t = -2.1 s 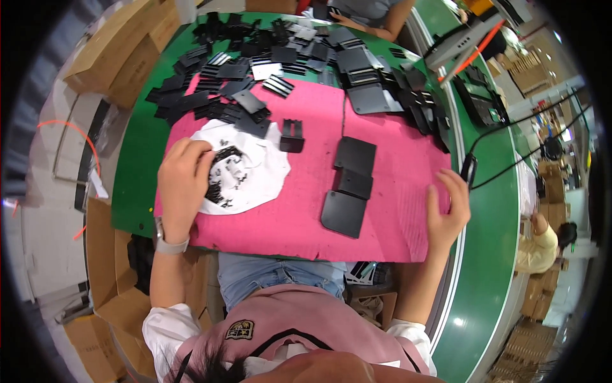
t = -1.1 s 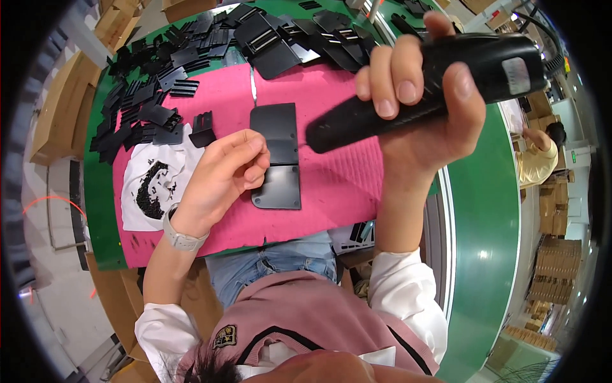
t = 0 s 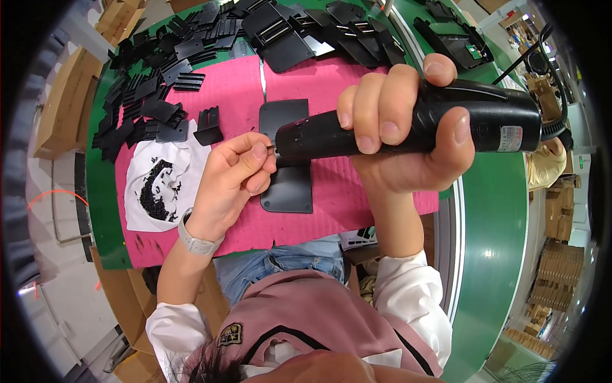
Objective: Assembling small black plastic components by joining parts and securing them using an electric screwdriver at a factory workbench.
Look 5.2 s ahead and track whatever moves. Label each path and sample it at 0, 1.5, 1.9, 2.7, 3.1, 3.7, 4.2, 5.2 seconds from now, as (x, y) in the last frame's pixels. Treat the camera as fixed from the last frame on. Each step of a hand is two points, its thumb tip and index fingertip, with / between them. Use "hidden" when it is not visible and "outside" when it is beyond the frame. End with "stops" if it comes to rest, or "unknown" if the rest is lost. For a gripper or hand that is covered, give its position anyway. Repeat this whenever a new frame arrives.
black electric screwdriver: (411, 123) (384, 103) (347, 140) (381, 140) (383, 122) (331, 78) (324, 74) (405, 120)
black hinged plastic stand: (287, 168) (291, 155) (286, 170) (286, 170) (286, 170) (292, 164) (292, 165) (279, 161)
left hand: (262, 148)/(271, 147) (277, 149)/(264, 136) (232, 126)/(266, 127) (260, 152)/(270, 160) (252, 155)/(268, 158) (276, 152)/(274, 137) (275, 153)/(272, 139) (267, 190)/(247, 150)
right hand: (468, 120)/(440, 53) (331, 125)/(333, 83) (410, 155)/(362, 79) (432, 151)/(405, 85) (453, 99)/(417, 51) (252, 121)/(273, 89) (248, 124)/(265, 93) (385, 126)/(413, 86)

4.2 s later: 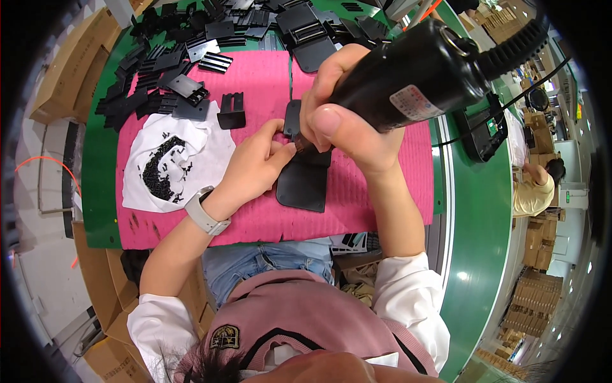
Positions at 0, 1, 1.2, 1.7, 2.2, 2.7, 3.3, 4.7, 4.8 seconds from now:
black electric screwdriver: (397, 86) (416, 136) (425, 142) stops
black hinged plastic stand: (305, 163) (301, 155) (297, 185) (186, 224) (110, 255) hidden hidden hidden hidden
black hinged plastic stand: (308, 36) (308, 36) (308, 36) (308, 36) (303, 25) (210, 79) (164, 112) (183, 148) (192, 156)
small black plastic cover plate: (215, 62) (215, 62) (215, 62) (215, 62) (215, 62) (217, 63) (219, 65) (192, 145) (202, 152)
left hand: (293, 148)/(288, 135) (285, 182)/(273, 140) (272, 201)/(269, 171) (169, 218)/(157, 184) (95, 258)/(100, 257) (91, 176)/(96, 144) (135, 102)/(152, 86) (180, 129)/(192, 106) (192, 147)/(201, 123)
right hand: (312, 111)/(326, 88) (398, 139)/(428, 107) (316, 195)/(302, 146) (259, 199)/(243, 212) (293, 53)/(316, 19) (224, 117)/(240, 57) (225, 71)/(209, 47) (211, 158)/(210, 139) (227, 170)/(227, 150)

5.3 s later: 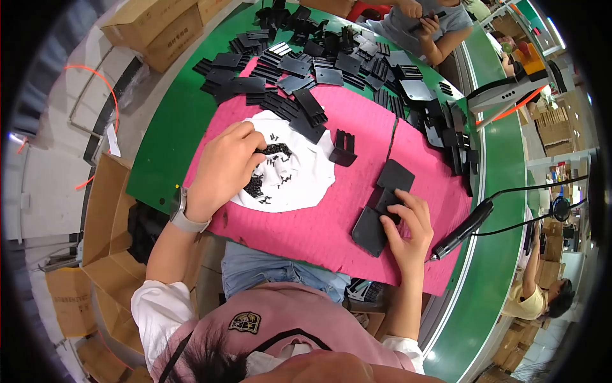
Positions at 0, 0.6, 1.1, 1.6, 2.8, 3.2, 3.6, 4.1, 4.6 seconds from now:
black electric screwdriver: (464, 229) (460, 223) (492, 223) (483, 245) (488, 216) (488, 218) (485, 216) (487, 242) (470, 237)
black hinged plastic stand: (383, 207) (386, 208) (386, 208) (386, 208) (386, 207) (389, 207) (392, 208) stops
small black plastic cover plate: (387, 203) (389, 206) (389, 206) hidden (397, 208) (399, 208) (401, 207) stops
left hand: (260, 156)/(260, 147) (265, 131)/(259, 129) (318, 139)/(324, 139) (383, 194)/(385, 198) (379, 196)/(371, 185) (378, 198)/(368, 189) unknown
right hand: (387, 220)/(396, 211) (463, 205)/(476, 214) (499, 229)/(496, 188) (517, 278)/(524, 229) (473, 215)/(477, 193) (463, 216)/(466, 197) (456, 216)/(459, 198) (491, 252)/(491, 217) (487, 260)/(490, 219)

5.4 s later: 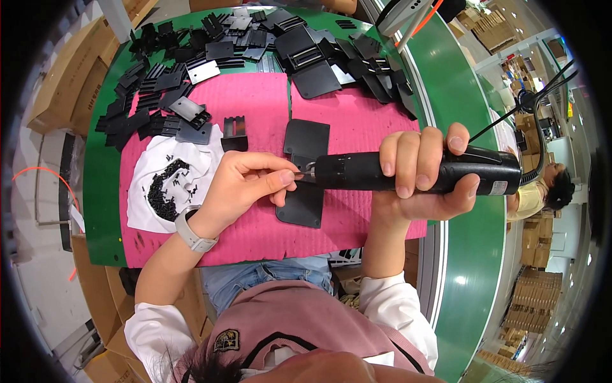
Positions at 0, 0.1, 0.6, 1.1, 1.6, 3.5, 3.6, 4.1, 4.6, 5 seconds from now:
black electric screwdriver: (419, 171) (420, 173) (406, 153) (392, 134) (379, 117) (421, 155) stops
black hinged plastic stand: (303, 173) (303, 173) (303, 173) (300, 180) (300, 181) (207, 259) (211, 267) hidden hidden hidden
black hinged plastic stand: (307, 61) (307, 61) (307, 61) (307, 61) (307, 61) (307, 61) (307, 61) (307, 61) (289, 60) (221, 155)
small black plastic cover plate: (302, 163) (302, 163) (302, 163) (301, 176) (300, 176) hidden hidden hidden hidden hidden
left hand: (288, 174)/(296, 173) (289, 180)/(297, 175) (285, 169)/(287, 151) (292, 166)/(288, 158) (291, 166)/(285, 160) (225, 274)/(195, 235) (216, 297)/(186, 248) (132, 296)/(137, 295) (120, 238)/(112, 219) (218, 161)/(215, 124)
right hand: (482, 191)/(461, 144) (481, 190)/(460, 143) (462, 147)/(432, 110) (312, 153)/(330, 122) (310, 144)/(320, 115) (259, 266)/(227, 213) (301, 232)/(257, 222) (271, 119)/(276, 98) (282, 89)/(307, 53) (254, 130)/(267, 93)

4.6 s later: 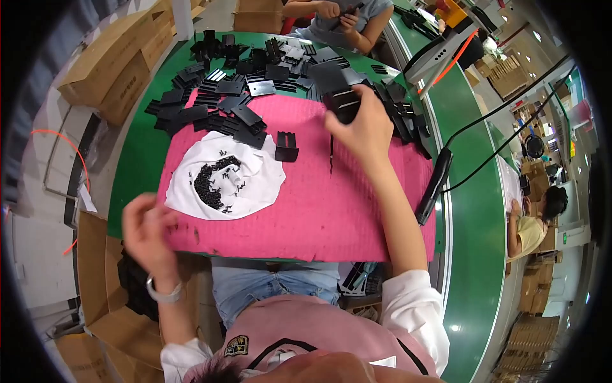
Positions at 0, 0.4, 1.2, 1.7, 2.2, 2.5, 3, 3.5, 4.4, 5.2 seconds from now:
black electric screwdriver: (434, 187) (434, 187) (434, 187) (434, 187) (434, 187) (434, 187) (430, 185) (448, 150) (428, 194) (446, 165)
black hinged plastic stand: (338, 94) (282, 157) (275, 157) (286, 170) (326, 189) (338, 188) stops
small black plastic cover plate: hidden hidden (334, 95) (291, 167) (328, 189) (341, 185) stops
left hand: (156, 213)/(151, 194) (282, 160)/(280, 131) (267, 149)/(270, 135) (273, 159)/(280, 144) (240, 175)/(232, 163) (207, 173)/(201, 171) (211, 162)/(208, 160) (248, 147)/(249, 140) (307, 186)/(312, 180) (316, 180)/(317, 181)
right hand: (330, 117)/(354, 91) (306, 145)/(320, 118) (331, 102)/(338, 89) (304, 186)/(295, 165) (336, 207)/(335, 191) (371, 193)/(375, 178) (425, 173)/(442, 174) (450, 166)/(433, 117) (479, 222)/(464, 174) (466, 170)/(443, 139)

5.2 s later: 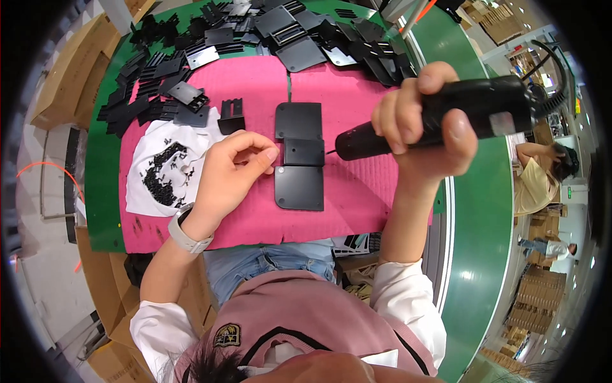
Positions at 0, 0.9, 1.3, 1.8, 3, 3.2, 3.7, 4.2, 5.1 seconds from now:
black electric screwdriver: (435, 117) (418, 105) (413, 107) (422, 135) (407, 103) (393, 98) (366, 84) (383, 116) (447, 149)
left hand: (271, 150)/(274, 150) (290, 156)/(290, 155) (292, 154)/(290, 153) (289, 153)/(291, 151) (281, 133)/(278, 130) (289, 143)/(282, 134) (289, 147)/(282, 140) (299, 147)/(282, 142) (133, 287)/(137, 285)
right hand: (466, 125)/(425, 77) (372, 119)/(365, 94) (354, 125)/(360, 106) (501, 139)/(468, 90) (417, 103)/(374, 69) (373, 99)/(346, 69) (302, 120)/(307, 95) (340, 148)/(332, 98) (290, 56)/(307, 27)

